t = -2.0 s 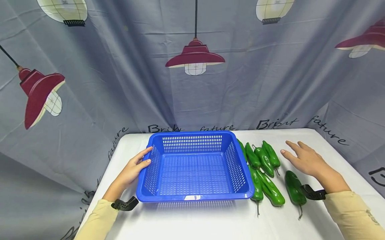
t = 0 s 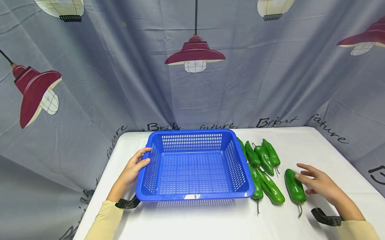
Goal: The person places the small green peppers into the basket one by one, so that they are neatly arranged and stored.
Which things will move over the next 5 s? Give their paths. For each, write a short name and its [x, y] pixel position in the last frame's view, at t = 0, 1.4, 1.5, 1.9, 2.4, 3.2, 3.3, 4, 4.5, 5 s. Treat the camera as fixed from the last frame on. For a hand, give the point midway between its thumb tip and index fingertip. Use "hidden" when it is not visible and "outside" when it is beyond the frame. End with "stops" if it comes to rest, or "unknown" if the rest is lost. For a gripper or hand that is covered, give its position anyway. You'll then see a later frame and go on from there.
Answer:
dark green pepper with stem: [295, 186] [291, 185] [291, 185] [290, 177] [276, 158] [236, 142] [231, 141] [196, 148] [180, 153] [172, 158]
right hand: [302, 170] [291, 173] [291, 172] [292, 166] [278, 146] [237, 131] [232, 130] [197, 138] [180, 143] [173, 149]

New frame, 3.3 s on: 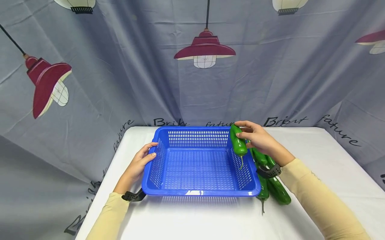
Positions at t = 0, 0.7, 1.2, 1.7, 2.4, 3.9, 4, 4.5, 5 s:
dark green pepper with stem: [238, 140] [202, 145] [185, 149] [178, 154] [173, 161] [169, 162] stops
right hand: [240, 129] [203, 135] [186, 139] [178, 145] [173, 153] [178, 147] [181, 145] [209, 133] [253, 119]

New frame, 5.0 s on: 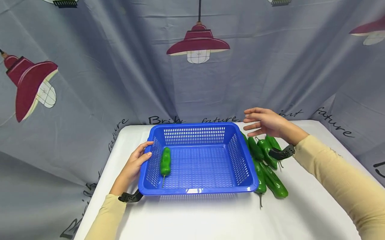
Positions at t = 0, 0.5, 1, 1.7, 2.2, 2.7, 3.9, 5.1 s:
long stemless green pepper: [274, 182] [274, 182] [274, 182] [274, 182] [274, 182] [271, 180] [264, 178] [259, 157]
right hand: [249, 114] [282, 122] [283, 147] [288, 156] [282, 167] [274, 171] [268, 171] [272, 152]

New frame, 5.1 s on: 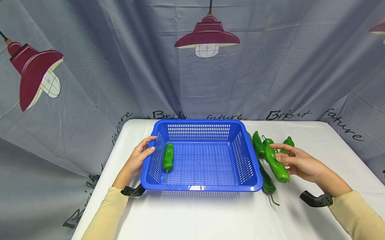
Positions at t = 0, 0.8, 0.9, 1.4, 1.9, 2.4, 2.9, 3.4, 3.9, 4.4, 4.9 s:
long stemless green pepper: [276, 163] [246, 142] [241, 143] [229, 145] [220, 145] [205, 147] [192, 150] [186, 154] [185, 155] [181, 155] [178, 157]
right hand: [279, 153] [247, 131] [242, 132] [230, 136] [220, 135] [206, 138] [194, 141] [188, 145] [187, 147] [184, 147] [183, 148]

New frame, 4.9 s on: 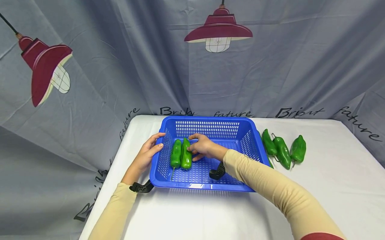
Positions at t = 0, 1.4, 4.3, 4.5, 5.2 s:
right hand: [191, 145] [222, 132] unknown

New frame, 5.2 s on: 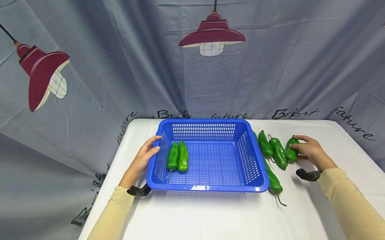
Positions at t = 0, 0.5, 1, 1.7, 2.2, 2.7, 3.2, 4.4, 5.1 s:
plump green pepper with stem: [292, 149] [292, 150] [293, 145] [280, 130] [259, 126] [244, 131] [224, 139] [194, 153] [191, 155]
right hand: [299, 141] [299, 141] [302, 136] [286, 119] [263, 115] [246, 120] [226, 129] [194, 145] [194, 147]

